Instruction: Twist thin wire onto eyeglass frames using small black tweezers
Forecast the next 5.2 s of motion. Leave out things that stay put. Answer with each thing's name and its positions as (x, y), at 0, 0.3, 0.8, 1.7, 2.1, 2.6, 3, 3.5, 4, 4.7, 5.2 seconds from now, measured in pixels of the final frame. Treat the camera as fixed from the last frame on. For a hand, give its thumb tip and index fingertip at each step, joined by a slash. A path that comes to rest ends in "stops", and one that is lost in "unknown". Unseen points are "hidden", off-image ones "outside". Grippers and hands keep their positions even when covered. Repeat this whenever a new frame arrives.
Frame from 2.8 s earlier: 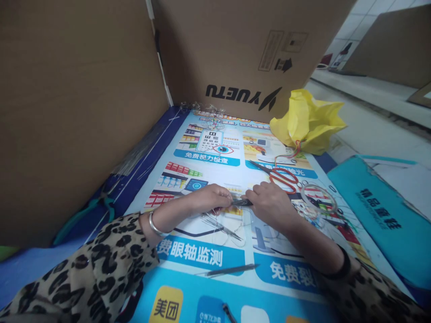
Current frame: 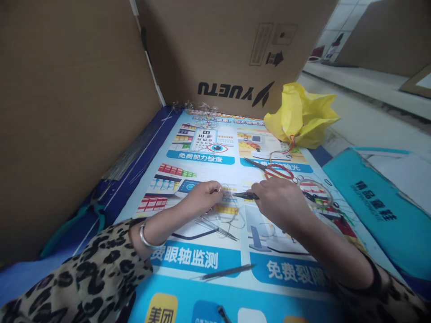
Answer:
small black tweezers (plier-like): (251, 195) (254, 194) (253, 195) (259, 205) (255, 209) (251, 204) (254, 198) (261, 211) (256, 213) (258, 219) (257, 217)
thin wire frame piece: (224, 192) (224, 191) (226, 194) (231, 194) (232, 196) (234, 197) (235, 196) (237, 199) (240, 201) (240, 206) (240, 206)
left hand: (225, 195)/(223, 198) (223, 193)/(223, 193) (224, 196)/(225, 185) (231, 188)/(230, 191) (231, 189)/(230, 193) (232, 190)/(231, 195) (233, 191)/(233, 194) (236, 194)/(234, 197) (238, 199)/(237, 201) (237, 208)/(237, 210) (238, 208)/(238, 209)
right hand: (259, 192)/(259, 195) (267, 195)/(264, 197) (265, 195)/(262, 198) (268, 204)/(268, 206) (268, 207)/(267, 212) (264, 203)/(263, 207) (261, 198)/(261, 200) (270, 209)/(271, 212) (268, 210)/(268, 216) (269, 216)/(270, 221) (267, 215)/(268, 219)

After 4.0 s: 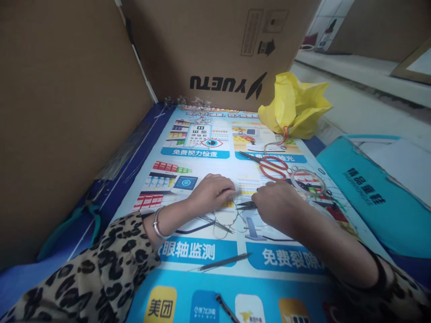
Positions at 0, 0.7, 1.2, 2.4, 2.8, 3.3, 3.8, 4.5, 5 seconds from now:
small black tweezers (plier-like): (251, 205) (253, 210) (252, 208) (250, 208) (249, 206) (248, 205) (246, 202) (246, 197) (243, 194)
thin wire frame piece: (235, 194) (235, 198) (235, 199) (234, 204) (234, 203) (235, 203) (230, 196) (229, 189) (228, 190)
left hand: (234, 192)/(233, 194) (232, 200)/(233, 202) (233, 200)/(233, 202) (231, 205)/(232, 209) (232, 206)/(232, 209) (231, 204)/(231, 209) (230, 195)/(230, 201) (228, 187)/(228, 193) (229, 188)/(226, 192)
right hand: (262, 201)/(263, 207) (263, 206)/(265, 211) (262, 206)/(263, 209) (259, 211)/(262, 210) (254, 209)/(261, 206) (261, 200)/(261, 204) (260, 198)/(262, 204) (252, 197)/(253, 198) (247, 195)/(248, 195)

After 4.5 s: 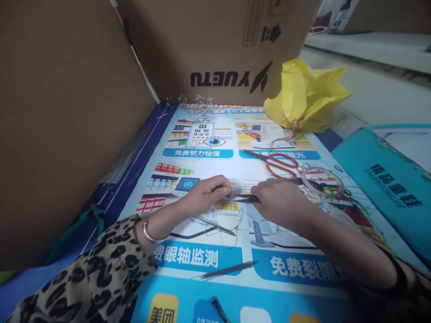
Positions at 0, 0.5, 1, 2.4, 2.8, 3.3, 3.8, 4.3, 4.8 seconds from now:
small black tweezers (plier-like): (251, 198) (249, 195) (247, 194) (248, 192) (247, 193) (245, 194) stops
left hand: (230, 189)/(231, 195) (232, 190)/(229, 195) (235, 199)/(231, 197) (231, 200)/(226, 205) (230, 195)/(226, 203) (231, 194)/(226, 202) (228, 195)/(226, 200) stops
right hand: (258, 199)/(260, 199) (253, 196)/(254, 196) (247, 196)/(253, 197) (249, 193)/(252, 195) (256, 185)/(256, 187) (255, 187)/(255, 191) (257, 193)/(257, 196) (255, 189)/(253, 192) (254, 186)/(253, 190)

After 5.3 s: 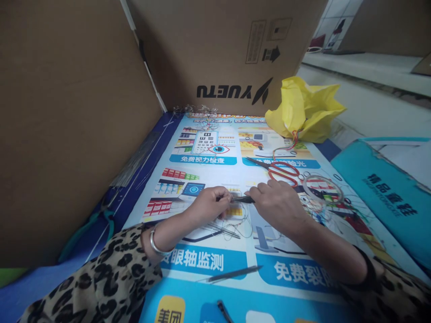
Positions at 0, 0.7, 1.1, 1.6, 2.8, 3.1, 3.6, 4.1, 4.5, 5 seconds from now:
small black tweezers (plier-like): (247, 199) (248, 201) (251, 204) (251, 196) (249, 198) (249, 198) (249, 199) (249, 200) (252, 205) (254, 208)
right hand: (258, 194)/(256, 197) (251, 202)/(255, 205) (248, 206)/(256, 213) (258, 191)/(258, 194) (260, 196)/(258, 198) (260, 197)/(258, 197) (260, 197)/(259, 199) (257, 201)/(260, 203) (250, 205)/(260, 208) (251, 215)/(266, 228)

